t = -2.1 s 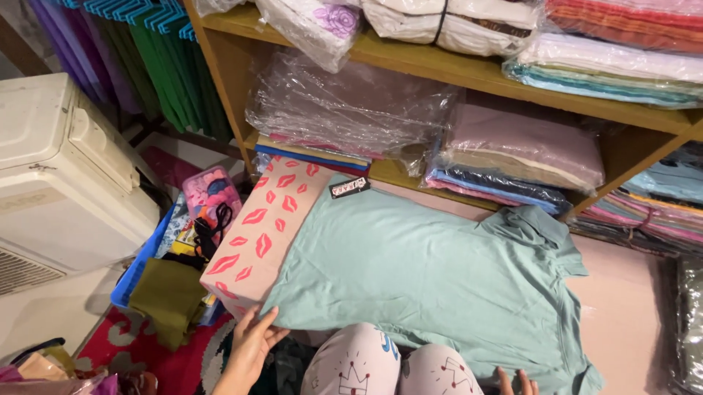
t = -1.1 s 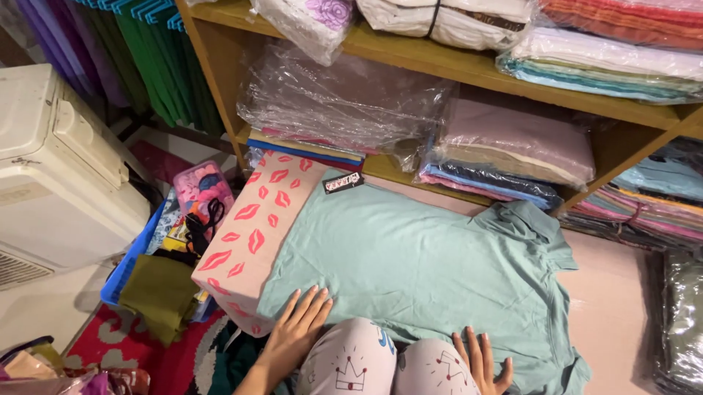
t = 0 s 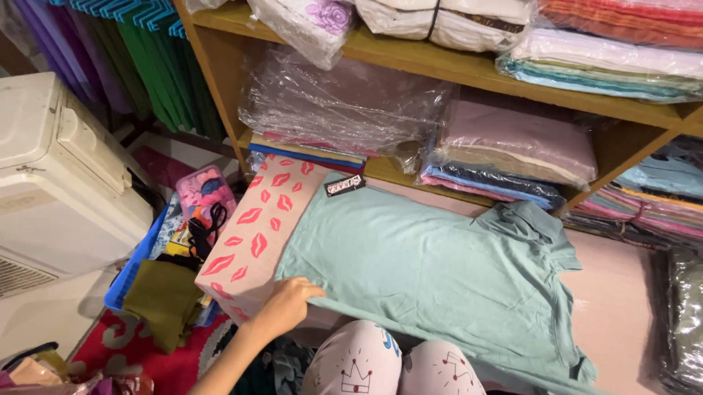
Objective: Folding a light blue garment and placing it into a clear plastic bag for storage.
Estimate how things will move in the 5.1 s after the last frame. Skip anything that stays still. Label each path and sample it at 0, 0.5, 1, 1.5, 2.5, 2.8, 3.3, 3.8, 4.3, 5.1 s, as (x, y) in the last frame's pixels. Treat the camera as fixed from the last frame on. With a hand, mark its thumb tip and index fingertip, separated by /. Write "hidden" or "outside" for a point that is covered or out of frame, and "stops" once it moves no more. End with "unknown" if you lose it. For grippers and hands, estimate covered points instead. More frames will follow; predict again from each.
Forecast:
left hand: (302, 299)/(323, 295) (299, 238)/(293, 219) (336, 311)/(353, 289) (362, 289)/(366, 256) (336, 288)/(329, 267) (317, 273)/(306, 247) (305, 248)/(290, 226) (295, 254)/(300, 240) (340, 317)/(347, 285) (349, 274)/(351, 245)
right hand: (619, 374)/(619, 365) (537, 282)/(560, 265) (510, 330)/(535, 339) (540, 317)/(551, 326) (529, 304)/(541, 306) (530, 304)/(541, 308) (531, 303)/(542, 307) (537, 305)/(543, 311) (533, 305)/(542, 311) (541, 312)/(547, 311)

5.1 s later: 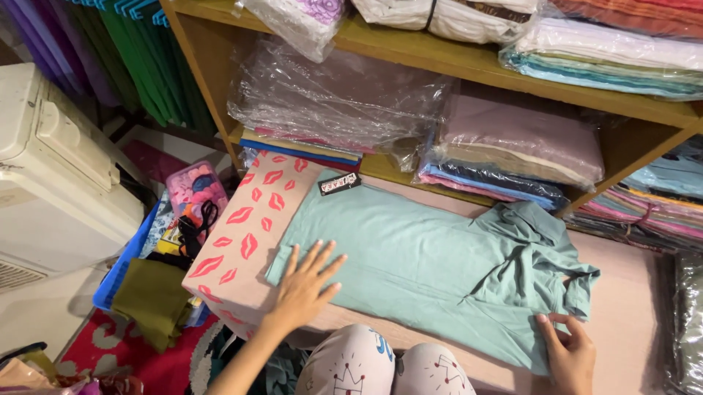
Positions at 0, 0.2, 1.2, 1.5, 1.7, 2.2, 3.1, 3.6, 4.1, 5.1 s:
left hand: (340, 282)/(343, 252) (316, 273)/(316, 244) (274, 261)/(264, 264) (277, 263)/(266, 251) (303, 261)/(291, 252) (552, 302)/(541, 302) (507, 378)/(496, 356) (524, 365)/(508, 350) (493, 276)/(499, 280) (361, 236)/(351, 262)
right hand: (540, 323)/(546, 321) (528, 337)/(549, 326) (547, 359)/(557, 373) (554, 358)/(566, 364) (560, 345)/(595, 338) (560, 334)/(573, 347) (567, 278)/(593, 287) outside/(683, 274) (489, 322)/(494, 301) (518, 334)/(519, 308)

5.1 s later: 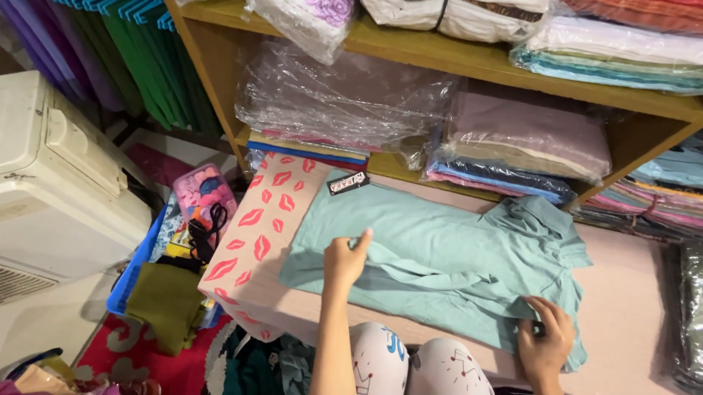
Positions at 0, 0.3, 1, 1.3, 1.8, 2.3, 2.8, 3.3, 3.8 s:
left hand: (370, 233)/(360, 259) (361, 254)/(348, 245) (347, 233)/(344, 220) (338, 242)/(340, 229) (336, 245)/(338, 225) (325, 239)/(321, 228) (320, 237)/(316, 229) (322, 233)/(316, 227) (310, 243)/(299, 232)
right hand: (527, 323)/(526, 298) (528, 324)/(522, 296) (534, 325)/(531, 298) (525, 319)/(525, 297) (533, 321)/(531, 301) (533, 319)/(531, 301) (536, 320)/(535, 305) (528, 342)/(517, 296) (510, 332)/(528, 304)

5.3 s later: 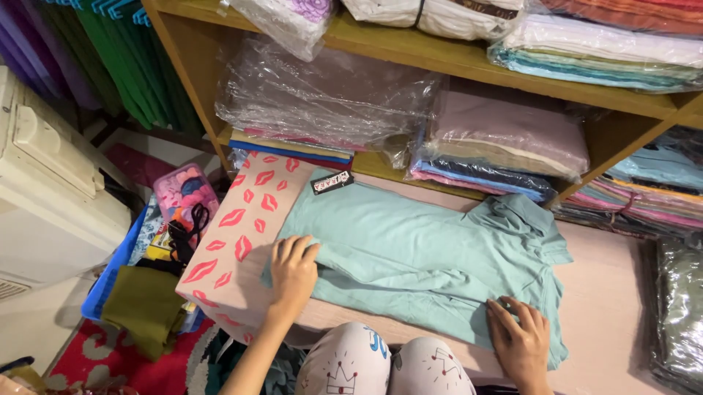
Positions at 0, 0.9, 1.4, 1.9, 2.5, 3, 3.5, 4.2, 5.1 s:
left hand: (310, 256)/(316, 245) (312, 246)/(302, 227) (330, 253)/(326, 233) (332, 259)/(319, 244) (310, 248)/(297, 232) (313, 245)/(301, 248) (300, 254)/(295, 236) (298, 249)/(277, 239) (281, 276)/(261, 275)
right hand: (491, 315)/(491, 299) (517, 332)/(518, 305) (507, 332)/(517, 307) (507, 332)/(516, 307) (506, 330)/(517, 307) (507, 332)/(517, 308) (508, 331)/(518, 308) (539, 358)/(557, 354) (545, 361)/(560, 364)

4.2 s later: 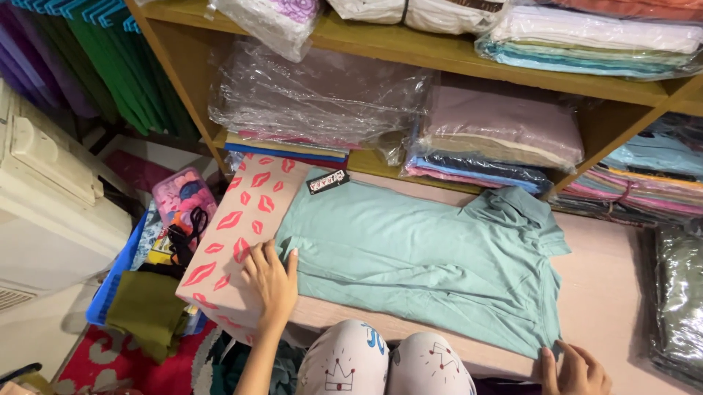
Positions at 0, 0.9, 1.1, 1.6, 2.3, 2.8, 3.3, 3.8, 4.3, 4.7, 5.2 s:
light blue long-sleeved shirt: (413, 259) (414, 261) (415, 261) (413, 259) (414, 257) (414, 257) (414, 257) (415, 266) (415, 277) (414, 274) (413, 270)
left hand: (295, 252)/(273, 242) (279, 279)/(258, 279) (276, 277)/(266, 275) (267, 283)/(260, 279) (295, 288)/(290, 257) (347, 226)/(349, 205) (359, 195)/(360, 177) (334, 184)/(337, 187) (329, 223)/(338, 204) (363, 214)/(366, 209) (352, 207)/(360, 200)
right hand: (540, 353)/(558, 349) (546, 357)/(561, 359) (547, 358)/(562, 361) (545, 357)/(562, 360) (502, 330)/(515, 305) (463, 248)/(468, 228) (446, 213)/(448, 197) (487, 224)/(491, 218) (486, 277)/(487, 267) (486, 276)/(492, 267) (429, 244)/(432, 225)

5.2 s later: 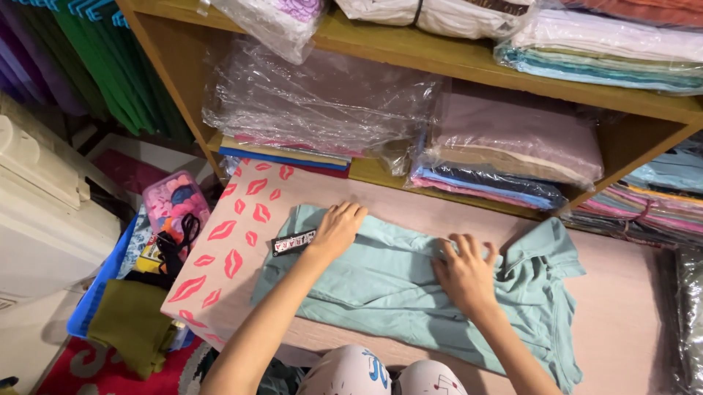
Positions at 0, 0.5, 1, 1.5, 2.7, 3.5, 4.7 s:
left hand: (354, 218)/(363, 212) (352, 226)/(358, 226) (338, 236)/(355, 226) (310, 214)/(316, 210) (288, 235)/(307, 215) (334, 229)/(342, 219) (292, 238)/(318, 215)
right hand: (437, 262)/(440, 241) (390, 252)/(389, 237) (439, 245)/(436, 232) (450, 255)/(447, 237) (503, 306)/(520, 276) (483, 260)/(484, 245) (493, 280)/(497, 255)

